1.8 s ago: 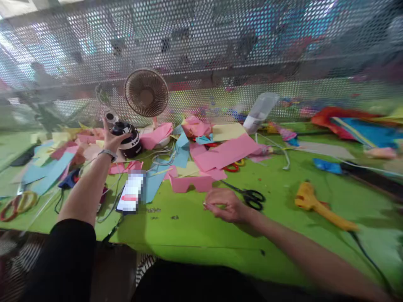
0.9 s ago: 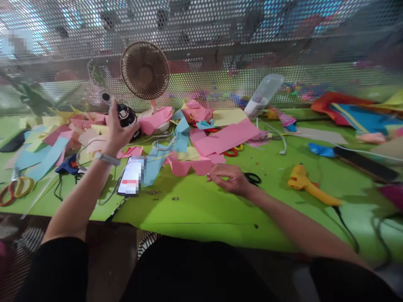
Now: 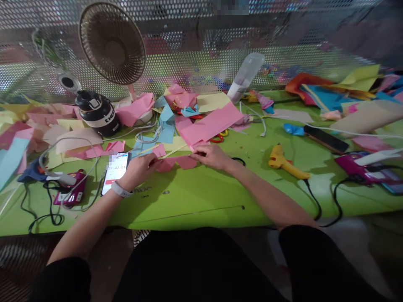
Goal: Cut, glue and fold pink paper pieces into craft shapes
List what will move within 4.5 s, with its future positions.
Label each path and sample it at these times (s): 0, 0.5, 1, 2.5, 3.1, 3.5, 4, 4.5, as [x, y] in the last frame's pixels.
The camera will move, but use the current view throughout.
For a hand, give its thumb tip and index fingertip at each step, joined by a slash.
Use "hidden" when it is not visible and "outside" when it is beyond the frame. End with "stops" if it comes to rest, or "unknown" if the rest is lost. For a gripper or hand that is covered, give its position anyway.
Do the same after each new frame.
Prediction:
pink paper glasses: [176, 162] [176, 163] [177, 162] [169, 139] [166, 133] stops
left hand: [160, 162]/[155, 166] [159, 161]/[158, 162] [161, 162]/[158, 163] [123, 141]/[126, 144] [133, 145]/[135, 146] [152, 167]/[154, 165] [185, 213]/[185, 210] [182, 205]/[183, 201]
right hand: [189, 156]/[196, 160] [190, 159]/[194, 162] [191, 157]/[195, 161] [183, 138]/[187, 142] [163, 143]/[163, 143] [158, 149]/[157, 148] [156, 152]/[157, 149] [155, 152]/[158, 148]

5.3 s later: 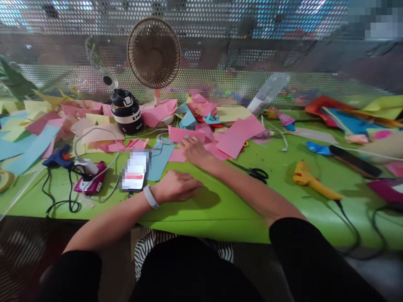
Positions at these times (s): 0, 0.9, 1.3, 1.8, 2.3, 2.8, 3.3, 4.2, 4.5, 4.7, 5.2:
narrow yellow paper strip: hidden [201, 167] [197, 166] [187, 159] [190, 158] [191, 161] [191, 163] [190, 166] [190, 167] [190, 164] [189, 161]
black scissors: [252, 172] [254, 169] [252, 176] [214, 167] [213, 175] [214, 177] [214, 178] [213, 178] [213, 178] [214, 174] [215, 175]
left hand: [199, 188]/[201, 185] [200, 169]/[198, 172] [197, 168]/[195, 169] [188, 158]/[186, 161] [187, 158]/[185, 161] [192, 164]/[190, 165] [191, 166]/[193, 164] [192, 167]/[196, 169] [193, 168]/[196, 170] [192, 166]/[195, 168] [191, 164]/[193, 164]
right hand: [184, 148]/[181, 149] [261, 176]/[260, 171] [264, 184]/[258, 178] [214, 174]/[215, 174] [212, 186]/[216, 183] [210, 187]/[216, 184] [210, 188]/[216, 185] [210, 187]/[218, 186] stops

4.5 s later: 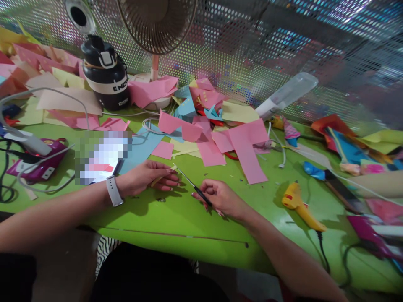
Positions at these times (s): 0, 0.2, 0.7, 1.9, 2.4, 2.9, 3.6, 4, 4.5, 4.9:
right hand: [191, 197]/[201, 196] [195, 193]/[201, 194] [193, 198]/[203, 196] [192, 198]/[202, 197] [192, 198]/[202, 198] [197, 190]/[201, 195] [192, 201]/[202, 197] [193, 201]/[201, 198] [194, 195]/[202, 197] [196, 191]/[202, 196]

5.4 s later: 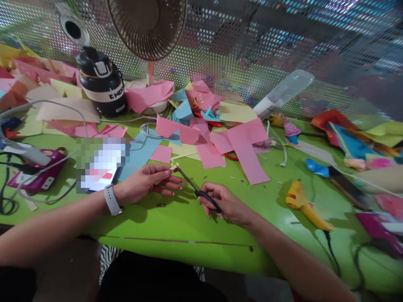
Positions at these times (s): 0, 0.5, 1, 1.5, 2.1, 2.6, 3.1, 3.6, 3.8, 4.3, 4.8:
black scissors: [198, 191] [198, 191] [197, 193] [200, 189] [198, 193] [198, 193] [198, 191] [203, 185] [201, 190] [200, 193] [199, 194]
right hand: [195, 203]/[202, 201] [194, 203]/[203, 200] [193, 201]/[202, 203] [197, 198]/[202, 200] [193, 207]/[202, 202] [193, 206]/[201, 202] [194, 200]/[202, 201] [199, 193]/[204, 197] [199, 198]/[203, 199] [195, 207]/[204, 202] [193, 208]/[202, 203]

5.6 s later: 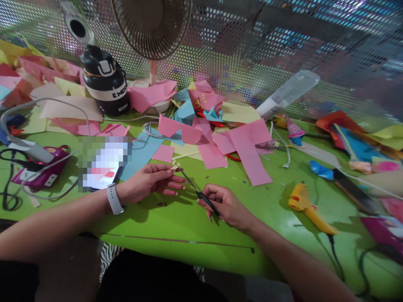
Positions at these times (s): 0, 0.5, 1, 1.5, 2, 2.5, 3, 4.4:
black scissors: [200, 194] [198, 192] [200, 193] [200, 195] [200, 196] [197, 194] [213, 176] [241, 186]
left hand: [176, 172]/[181, 174] [175, 173]/[179, 177] [173, 169]/[179, 170] [176, 170]/[181, 174] [175, 170]/[181, 174] [174, 172]/[180, 176] [176, 169]/[178, 172] [142, 120]/[142, 119]
right hand: [195, 204]/[203, 203] [194, 199]/[202, 202] [196, 203]/[203, 202] [194, 207]/[203, 204] [194, 206]/[202, 204] [193, 203]/[202, 204] [209, 185]/[212, 184] [254, 196]/[249, 192]

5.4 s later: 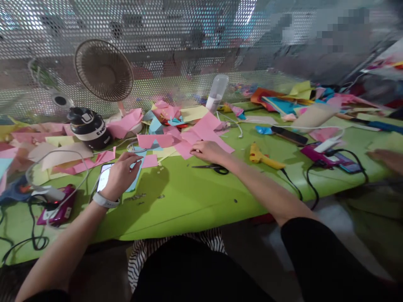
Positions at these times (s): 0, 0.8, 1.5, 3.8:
large pink paper sheet: [211, 136] [213, 135] [205, 122] [197, 135]
thin pen-like tool: [134, 164] [135, 163] [137, 165] [139, 175]
left hand: [140, 162]/[143, 158] [140, 162]/[143, 159] [142, 165]/[146, 162] [146, 171]/[151, 169]
right hand: [192, 152]/[191, 154] [205, 138]/[211, 131] [190, 137]/[189, 132] unknown

